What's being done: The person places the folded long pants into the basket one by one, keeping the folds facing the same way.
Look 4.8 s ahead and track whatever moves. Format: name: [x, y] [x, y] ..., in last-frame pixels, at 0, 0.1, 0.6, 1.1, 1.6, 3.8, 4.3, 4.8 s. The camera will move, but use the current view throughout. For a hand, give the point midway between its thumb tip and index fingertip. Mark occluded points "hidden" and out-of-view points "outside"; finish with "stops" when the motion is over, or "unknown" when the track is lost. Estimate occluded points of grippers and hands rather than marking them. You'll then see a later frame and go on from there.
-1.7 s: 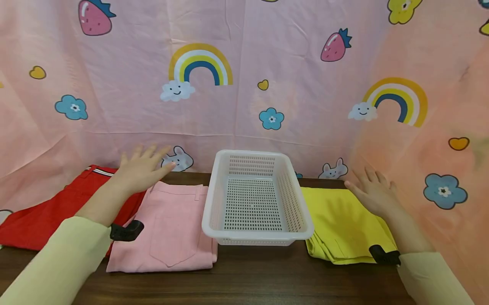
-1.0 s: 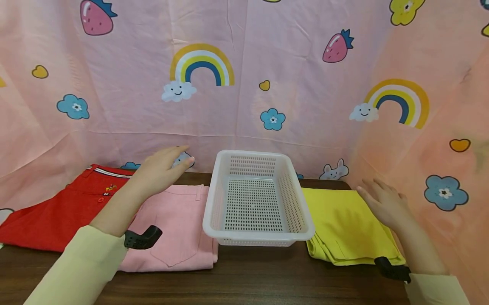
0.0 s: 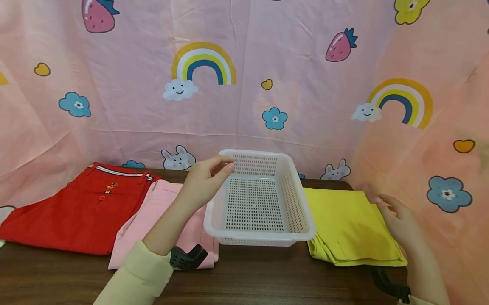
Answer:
left hand: [227, 164] [232, 167] [252, 178] [275, 196] [295, 217] [317, 255] [320, 251] [323, 250]
right hand: [369, 197] [372, 198] [383, 204] [389, 208] [390, 213] unknown

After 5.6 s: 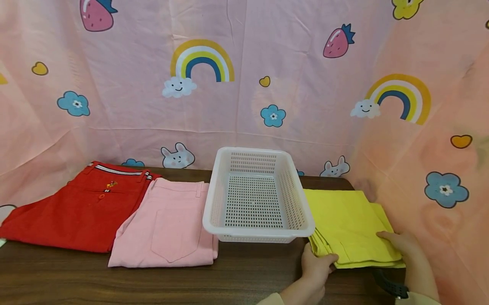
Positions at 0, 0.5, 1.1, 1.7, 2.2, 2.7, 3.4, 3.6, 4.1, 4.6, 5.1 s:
folded yellow pants: [350, 227] [351, 227] [353, 227] [358, 224] [362, 222] [366, 218] [370, 210] [370, 206] [366, 198] [355, 195] [344, 191]
left hand: [322, 249] [320, 244] [323, 242] [328, 239] [331, 234] [335, 230] [336, 221] [334, 218] [328, 209] [311, 196] [299, 189]
right hand: [375, 235] [376, 234] [384, 229] [393, 225] [400, 223] [410, 220] [417, 213] [417, 210] [409, 204] [397, 198] [385, 190]

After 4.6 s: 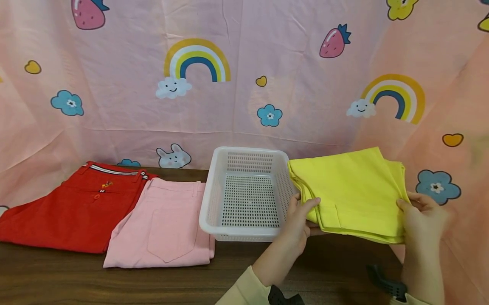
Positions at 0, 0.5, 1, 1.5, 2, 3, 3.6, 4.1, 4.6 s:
folded yellow pants: [350, 194] [339, 190] [326, 186] [310, 182] [293, 183] [280, 190] [274, 191] [270, 188] [266, 181]
left hand: [307, 195] [295, 188] [281, 185] [265, 182] [246, 176] [236, 174] [227, 172] [230, 172] [221, 162]
right hand: [391, 197] [379, 190] [365, 184] [348, 179] [328, 178] [301, 185] [298, 181] [295, 177] [291, 170]

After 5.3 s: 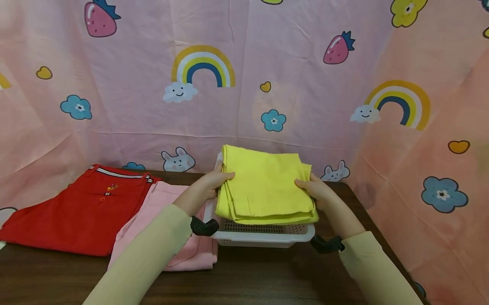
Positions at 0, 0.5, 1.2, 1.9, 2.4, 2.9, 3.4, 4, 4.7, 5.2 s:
folded yellow pants: [267, 186] [265, 189] [261, 195] [257, 202] stops
left hand: [222, 166] [221, 168] [225, 173] [226, 184] [231, 196] [225, 213] [223, 217] [222, 221] [232, 183] [231, 175]
right hand: [290, 174] [287, 178] [281, 181] [277, 189] [270, 195] [274, 217] [275, 221] stops

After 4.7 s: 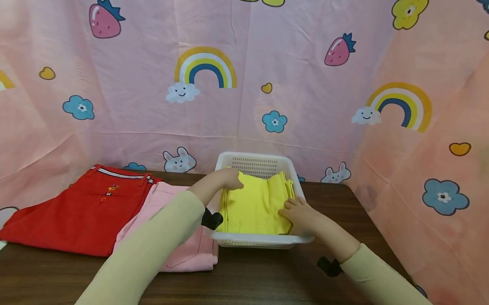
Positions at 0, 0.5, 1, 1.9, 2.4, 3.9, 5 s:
left hand: [233, 184] [232, 176] [229, 174] [226, 192] [227, 193] [238, 191] [231, 223]
right hand: [274, 224] [274, 223] [273, 224] [278, 220] [278, 219] [272, 205] [260, 193]

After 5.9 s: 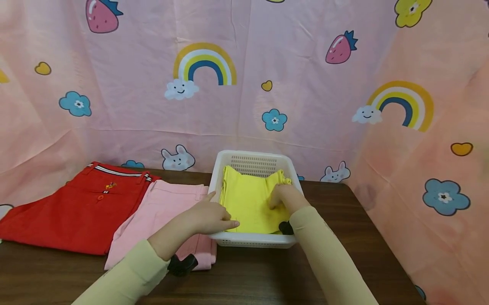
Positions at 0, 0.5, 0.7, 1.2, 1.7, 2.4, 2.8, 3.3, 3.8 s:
left hand: [226, 226] [226, 226] [228, 223] [228, 219] [222, 218] [196, 206] [181, 199] [159, 192] [144, 188]
right hand: [266, 202] [266, 201] [264, 202] [262, 198] [263, 193] [258, 189] [256, 185] [251, 185] [236, 200]

